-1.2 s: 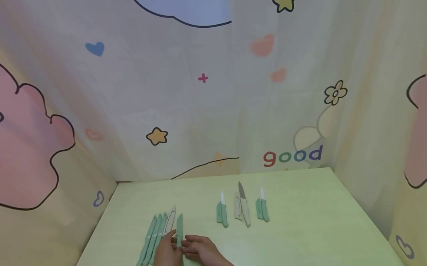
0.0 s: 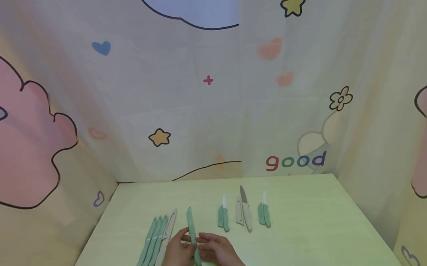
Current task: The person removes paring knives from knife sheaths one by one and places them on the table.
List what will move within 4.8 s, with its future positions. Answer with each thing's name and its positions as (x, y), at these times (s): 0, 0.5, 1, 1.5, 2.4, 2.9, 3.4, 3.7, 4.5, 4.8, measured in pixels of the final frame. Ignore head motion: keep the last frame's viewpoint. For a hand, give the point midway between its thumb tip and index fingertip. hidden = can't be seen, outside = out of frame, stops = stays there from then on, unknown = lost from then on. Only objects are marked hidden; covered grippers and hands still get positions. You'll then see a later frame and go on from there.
green paring knife with white blade: (194, 240) (206, 240) (215, 239) (220, 240) (230, 244) (235, 246) (238, 249) stops
green knife sheath: (191, 219) (202, 217) (210, 216) (217, 217) (227, 222) (234, 225) stops
left hand: (196, 229) (207, 228) (217, 227) (223, 228) (231, 234) (236, 236) (237, 228) (236, 218) stops
right hand: (203, 231) (210, 230) (217, 232) (222, 235) (230, 241) (235, 244) (238, 245) (238, 246) (236, 248) (235, 248)

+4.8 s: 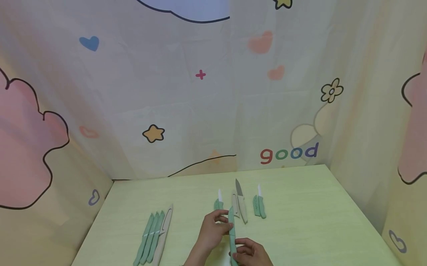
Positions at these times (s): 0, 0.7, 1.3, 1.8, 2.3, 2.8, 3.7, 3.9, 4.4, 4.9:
green paring knife with white blade: (233, 243) (233, 244) (232, 243) (232, 245) (231, 248) (232, 251) (232, 257) (233, 256) (236, 250) (237, 245)
green knife sheath: (232, 220) (232, 221) (231, 220) (230, 220) (229, 220) (228, 218) (223, 216) (223, 216) (226, 225) (228, 235)
left hand: (232, 212) (232, 213) (231, 212) (230, 212) (229, 211) (229, 210) (224, 209) (224, 210) (226, 217) (228, 227)
right hand: (232, 240) (232, 241) (232, 243) (232, 246) (233, 250) (234, 254) (235, 259) (235, 258) (236, 252) (237, 248)

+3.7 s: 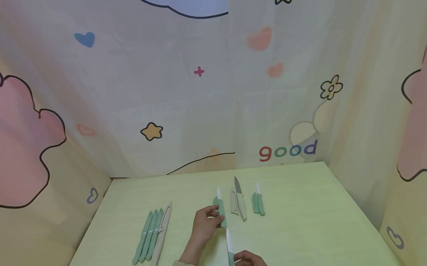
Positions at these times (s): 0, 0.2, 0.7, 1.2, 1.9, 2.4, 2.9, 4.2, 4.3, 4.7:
green paring knife with white blade: (231, 254) (232, 253) (235, 247) (236, 242) (236, 239) stops
green knife sheath: (222, 214) (222, 214) (225, 223) (227, 233) (230, 244) (231, 246) (230, 247) (228, 245) stops
left hand: (223, 206) (223, 208) (225, 215) (227, 225) (232, 235) (232, 236) (232, 238) (230, 236) stops
right hand: (235, 256) (234, 255) (235, 250) (236, 245) (236, 240) stops

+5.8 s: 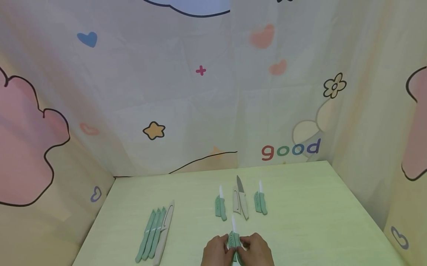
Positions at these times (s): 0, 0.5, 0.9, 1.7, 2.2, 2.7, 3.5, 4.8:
cream paring knife with steel blade: (164, 232) (164, 232) (164, 232) (164, 232) (164, 232) (170, 237) (173, 238) (207, 230)
cream knife sheath: (169, 214) (169, 214) (169, 214) (169, 214) (169, 214) (171, 218) (170, 219) (203, 207)
left hand: (231, 235) (226, 233) (213, 235) (172, 235) unknown
right hand: (239, 236) (239, 230) (222, 232) (184, 237) (173, 242) (173, 242) (181, 238) (210, 227)

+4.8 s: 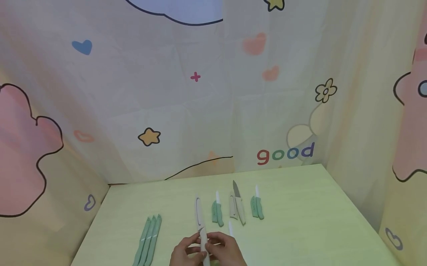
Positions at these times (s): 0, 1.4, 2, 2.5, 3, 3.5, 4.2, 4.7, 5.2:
cream paring knife with steel blade: (204, 236) (233, 234) (234, 235) (233, 236) (232, 238) (232, 238) (232, 239) (233, 239) (231, 242)
cream knife sheath: (199, 212) (231, 211) (232, 212) (230, 212) (229, 213) (229, 214) (229, 214) (229, 214) (226, 209)
left hand: (205, 235) (233, 234) (234, 236) (230, 225) (229, 208) (230, 210) (230, 210) (230, 210) (227, 205)
right hand: (207, 233) (232, 233) (232, 234) (232, 236) (232, 238) (232, 240) (232, 240) (233, 240) (231, 245)

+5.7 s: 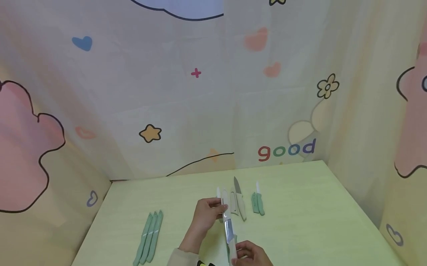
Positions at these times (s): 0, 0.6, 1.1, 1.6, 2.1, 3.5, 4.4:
cream paring knife with steel blade: (232, 243) (232, 250) (234, 247) (238, 238) (237, 232) (229, 214) (208, 210)
cream knife sheath: (225, 203) (218, 198) (214, 197) (218, 208) (221, 218) (222, 228) (202, 225)
left hand: (227, 198) (221, 194) (216, 193) (221, 202) (224, 210) (224, 219) (204, 215)
right hand: (232, 246) (236, 253) (236, 251) (238, 241) (237, 235) (230, 215) (210, 211)

